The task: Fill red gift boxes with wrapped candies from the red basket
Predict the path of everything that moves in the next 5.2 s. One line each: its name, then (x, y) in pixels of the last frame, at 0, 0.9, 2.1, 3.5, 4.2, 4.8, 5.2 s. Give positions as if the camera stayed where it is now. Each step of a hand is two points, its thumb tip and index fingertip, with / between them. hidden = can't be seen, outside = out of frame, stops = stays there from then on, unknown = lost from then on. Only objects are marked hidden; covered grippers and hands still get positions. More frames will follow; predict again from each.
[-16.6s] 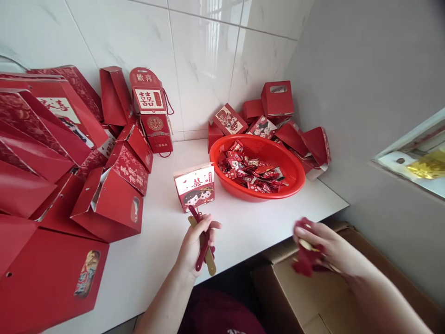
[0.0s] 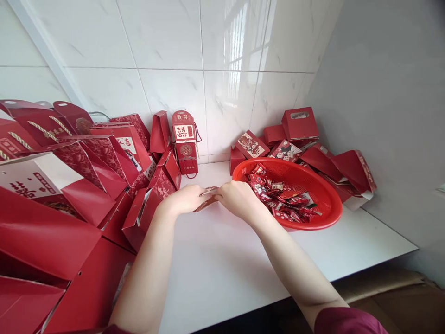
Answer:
red and white gift box with cartoon couple: (207, 199) (220, 214) (216, 153) (222, 206) (222, 213) stops
left hand: (217, 195)/(203, 210) (196, 203)/(211, 174) (197, 174)/(216, 154) (211, 204)/(220, 177) (218, 200)/(208, 209) stops
right hand: (219, 194)/(222, 197) (240, 193)/(230, 193) (237, 166)/(225, 154) (291, 195)/(279, 192) (285, 181)/(283, 176) (292, 192)/(280, 179) (290, 190)/(276, 181)

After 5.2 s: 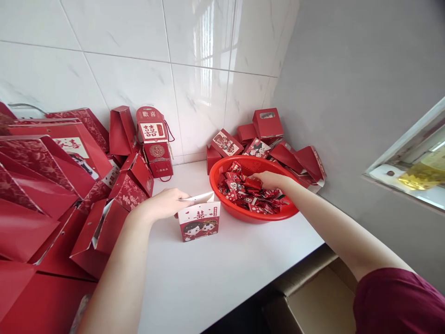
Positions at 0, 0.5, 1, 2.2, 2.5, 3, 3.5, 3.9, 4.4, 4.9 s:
red and white gift box with cartoon couple: (200, 220) (198, 221) (200, 233) (197, 225) stops
red and gold snack packet: (254, 182) (251, 169) (198, 183) (194, 167) (195, 168) (185, 171) (183, 164) (187, 163) (187, 163) (201, 184)
left hand: (196, 203)/(186, 214) (193, 206)/(195, 202) (204, 206)/(206, 192) (184, 164)/(188, 181) (174, 162)/(177, 184) (162, 160)/(161, 186) (178, 175)/(182, 170) (188, 178)/(193, 173) (189, 175)/(192, 174) (202, 194)/(189, 198)
right hand: (263, 187)/(251, 179) (250, 175)/(249, 167) (200, 199)/(201, 185) (182, 178)/(186, 182) (181, 178)/(181, 180) (181, 182)/(178, 177) (192, 167)/(191, 175) (193, 168)/(195, 177) (188, 178)/(193, 181) (210, 185)/(200, 177)

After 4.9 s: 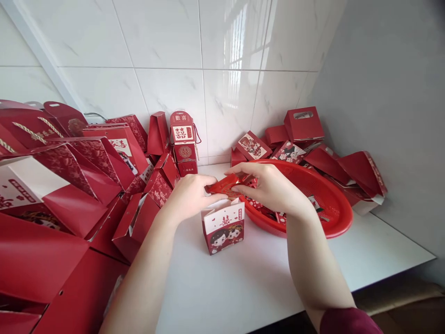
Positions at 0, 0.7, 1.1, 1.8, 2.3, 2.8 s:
red and white wrapped candy: hidden hidden hidden (294, 187) (293, 176) (297, 174)
left hand: (228, 195)/(214, 198) (224, 210)/(232, 208) (219, 214)/(230, 205) stops
right hand: (236, 187)/(226, 177) (337, 159)/(328, 155) (319, 214)/(319, 211) (295, 202)/(284, 189) (286, 186)/(276, 172) (286, 187)/(285, 166)

